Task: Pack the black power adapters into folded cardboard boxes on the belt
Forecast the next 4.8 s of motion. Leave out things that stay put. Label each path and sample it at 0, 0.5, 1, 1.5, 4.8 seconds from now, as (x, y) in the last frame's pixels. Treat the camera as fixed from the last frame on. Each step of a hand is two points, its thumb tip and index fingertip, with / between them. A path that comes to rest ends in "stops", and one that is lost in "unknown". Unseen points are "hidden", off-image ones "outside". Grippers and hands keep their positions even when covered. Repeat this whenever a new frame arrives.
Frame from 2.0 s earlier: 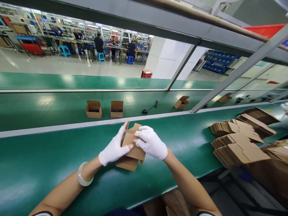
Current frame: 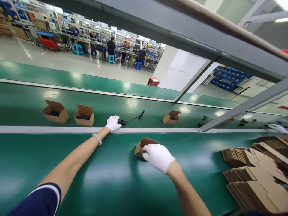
black power adapter with cord: (123, 122) (117, 114) (133, 112) (153, 134) (68, 128)
stack of flat cardboard box blanks: (256, 189) (256, 189) (256, 189) (256, 189) (146, 161)
left hand: (122, 124)/(122, 117) (119, 113)/(117, 112) (128, 105)/(128, 106) (141, 137)/(136, 123) (139, 155)/(129, 143)
right hand: (145, 151)/(145, 152) (136, 118)/(132, 116) (137, 111)/(133, 107) (154, 135)/(153, 132) (162, 156)/(160, 160)

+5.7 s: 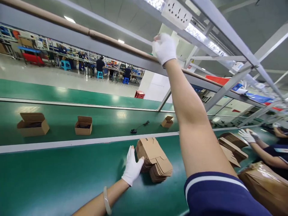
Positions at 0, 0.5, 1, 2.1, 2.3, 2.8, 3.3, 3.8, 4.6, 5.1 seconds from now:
small brown cardboard box: hidden (154, 152) (135, 145) (98, 166) (98, 170) (97, 179) (103, 150) (122, 151) (112, 156) (112, 156)
black power adapter with cord: (135, 131) (135, 131) (135, 131) (135, 131) (135, 131) (135, 131) (135, 131) (76, 134) (40, 131) (106, 156)
left hand: (140, 156)/(132, 146) (125, 149)/(122, 141) unknown

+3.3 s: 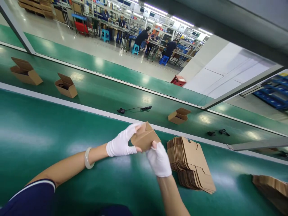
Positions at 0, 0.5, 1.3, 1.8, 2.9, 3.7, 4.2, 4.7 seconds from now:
small brown cardboard box: (145, 137) (158, 142) (170, 156) (170, 156) (163, 146) (167, 149) (154, 140) (141, 107)
black power adapter with cord: (122, 111) (116, 109) (113, 99) (158, 151) (157, 146) (167, 152) (153, 142) (140, 108)
left hand: (138, 142)/(137, 122) (118, 110)/(116, 107) (113, 96)/(115, 94) (153, 143)/(150, 136) (148, 142)/(153, 136) (155, 147)/(154, 140) (143, 131)/(144, 128) (136, 102)/(132, 100)

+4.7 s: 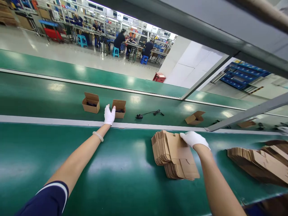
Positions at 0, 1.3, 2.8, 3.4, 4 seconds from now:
small brown cardboard box: (119, 109) outside stops
black power adapter with cord: (119, 110) outside stops
small brown cardboard box: (181, 152) (95, 182) (111, 143) (133, 137) (130, 153)
black power adapter with cord: (140, 116) (140, 116) (140, 116) (85, 110) (77, 105)
left hand: (114, 105)/(111, 103) (118, 163)/(120, 140) (116, 151)/(111, 124) (91, 110)/(88, 107) (62, 98)/(83, 97)
right hand: (181, 131)/(185, 138) (115, 149)/(119, 150) (133, 140)/(130, 142) (134, 140)/(134, 141) (72, 163)/(74, 148)

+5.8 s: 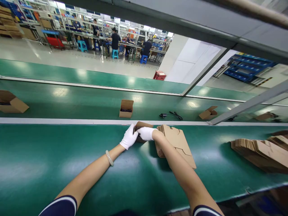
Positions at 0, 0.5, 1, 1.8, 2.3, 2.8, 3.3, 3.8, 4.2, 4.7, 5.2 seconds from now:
small brown cardboard box: (142, 131) (137, 131) (136, 111) (13, 111) stops
black power adapter with cord: (137, 131) (133, 136) (136, 112) (19, 109) stops
small brown cardboard box: hidden hidden (180, 145) (135, 140) (103, 159) (109, 164) (110, 158) (107, 165) (104, 133) (136, 129) (138, 131)
black power adapter with cord: (164, 115) (164, 115) (164, 115) (164, 115) (164, 115) (164, 115) (164, 115) (164, 115) (164, 115) (97, 114) (84, 106)
left hand: (136, 132)/(136, 125) (131, 128)/(132, 125) (132, 107)/(131, 107) (136, 140)/(129, 118) (118, 143)/(112, 124) (122, 157)/(121, 136) (120, 159)/(117, 151) (118, 161)/(119, 151) (118, 138)/(114, 122) (100, 116)/(101, 111) (90, 98)/(89, 101)
right hand: (141, 136)/(139, 137) (132, 136)/(132, 134) (177, 129)/(183, 135) (153, 119)/(145, 119) (119, 140)/(124, 135) (117, 146)/(122, 151) (123, 146)/(118, 138) (120, 149)/(121, 150) (132, 134)/(126, 138) (136, 136)/(136, 136) (108, 137)/(108, 121)

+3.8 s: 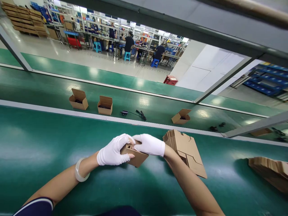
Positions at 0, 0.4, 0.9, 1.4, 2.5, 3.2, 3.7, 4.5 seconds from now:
small brown cardboard box: (135, 154) (133, 126) (150, 129) (155, 130) (155, 130) (153, 131) (152, 132) (143, 110)
black power adapter with cord: (125, 113) (125, 113) (113, 111) (109, 102) (137, 129) (147, 130) (149, 130) (143, 111)
left hand: (134, 155)/(134, 146) (134, 134)/(130, 119) (113, 113)/(114, 108) (110, 94)/(108, 97) (130, 122)/(136, 121) (147, 132)/(149, 125) (147, 132)/(150, 124) (140, 106)/(140, 106)
right hand: (134, 146)/(134, 146) (147, 132)/(140, 136) (146, 136)/(146, 136) (119, 133)/(121, 118) (141, 130)/(140, 128) (150, 134)/(148, 132) (153, 132)/(151, 130) (191, 138)/(193, 144)

